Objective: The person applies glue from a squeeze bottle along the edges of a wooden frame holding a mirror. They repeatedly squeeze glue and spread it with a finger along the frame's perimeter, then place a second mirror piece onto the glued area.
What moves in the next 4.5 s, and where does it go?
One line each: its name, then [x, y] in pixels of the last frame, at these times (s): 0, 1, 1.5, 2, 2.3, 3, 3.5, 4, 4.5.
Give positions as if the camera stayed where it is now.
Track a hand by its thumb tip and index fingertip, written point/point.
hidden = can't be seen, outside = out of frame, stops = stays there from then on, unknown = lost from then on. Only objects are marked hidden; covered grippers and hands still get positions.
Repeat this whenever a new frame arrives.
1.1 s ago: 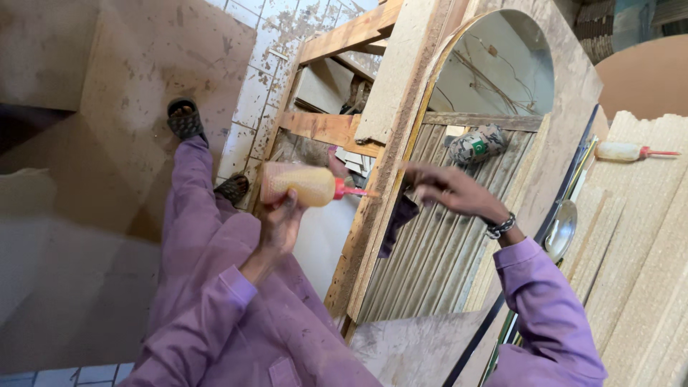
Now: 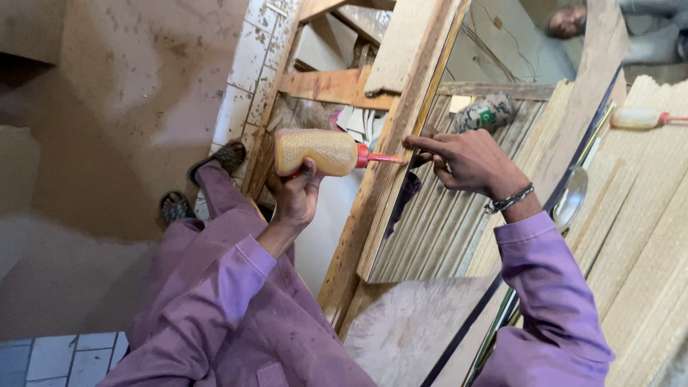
glue squeeze bottle with red nozzle: [320, 154] [298, 235] [278, 221] [291, 162] [288, 107] outside outside [356, 51] [344, 97]
left hand: [308, 160]/[304, 145] [285, 238]/[299, 223] [262, 222]/[280, 205] [286, 176]/[286, 149] [289, 136]/[274, 114] outside outside [363, 63]/[353, 43] [343, 112]/[333, 91]
right hand: [444, 160]/[406, 136] [416, 251]/[378, 227] [413, 230]/[396, 205] [444, 175]/[411, 152] [428, 192]/[385, 180] [475, 3]/outside [469, 16]/outside [481, 47]/outside [477, 90]/[444, 37]

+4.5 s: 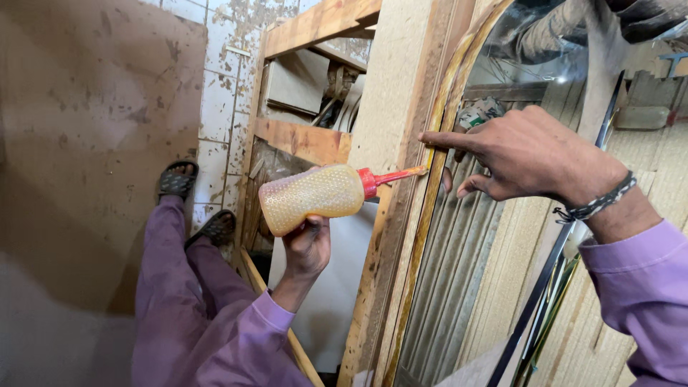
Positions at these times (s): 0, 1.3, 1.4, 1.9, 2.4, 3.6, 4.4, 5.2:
glue squeeze bottle with red nozzle: [315, 198] [282, 326] [297, 322] [328, 311] [306, 360] [216, 318] [313, 147] [433, 352]
arched mirror: [497, 204] [497, 204] [497, 204] [497, 204] [497, 204] [497, 204] [497, 204] [428, 169]
left hand: [317, 218]/[302, 190] [298, 359]/[258, 293] [322, 348]/[278, 287] [349, 330]/[306, 285] outside/[287, 339] [183, 340]/[214, 294] [280, 122]/[311, 127] outside/[373, 2]
right hand: [465, 193]/[421, 132] [420, 305]/[410, 236] [427, 289]/[428, 219] [427, 292]/[417, 211] [443, 317]/[404, 271] [421, 255]/[423, 223] [429, 265]/[389, 250] [455, 371]/outside

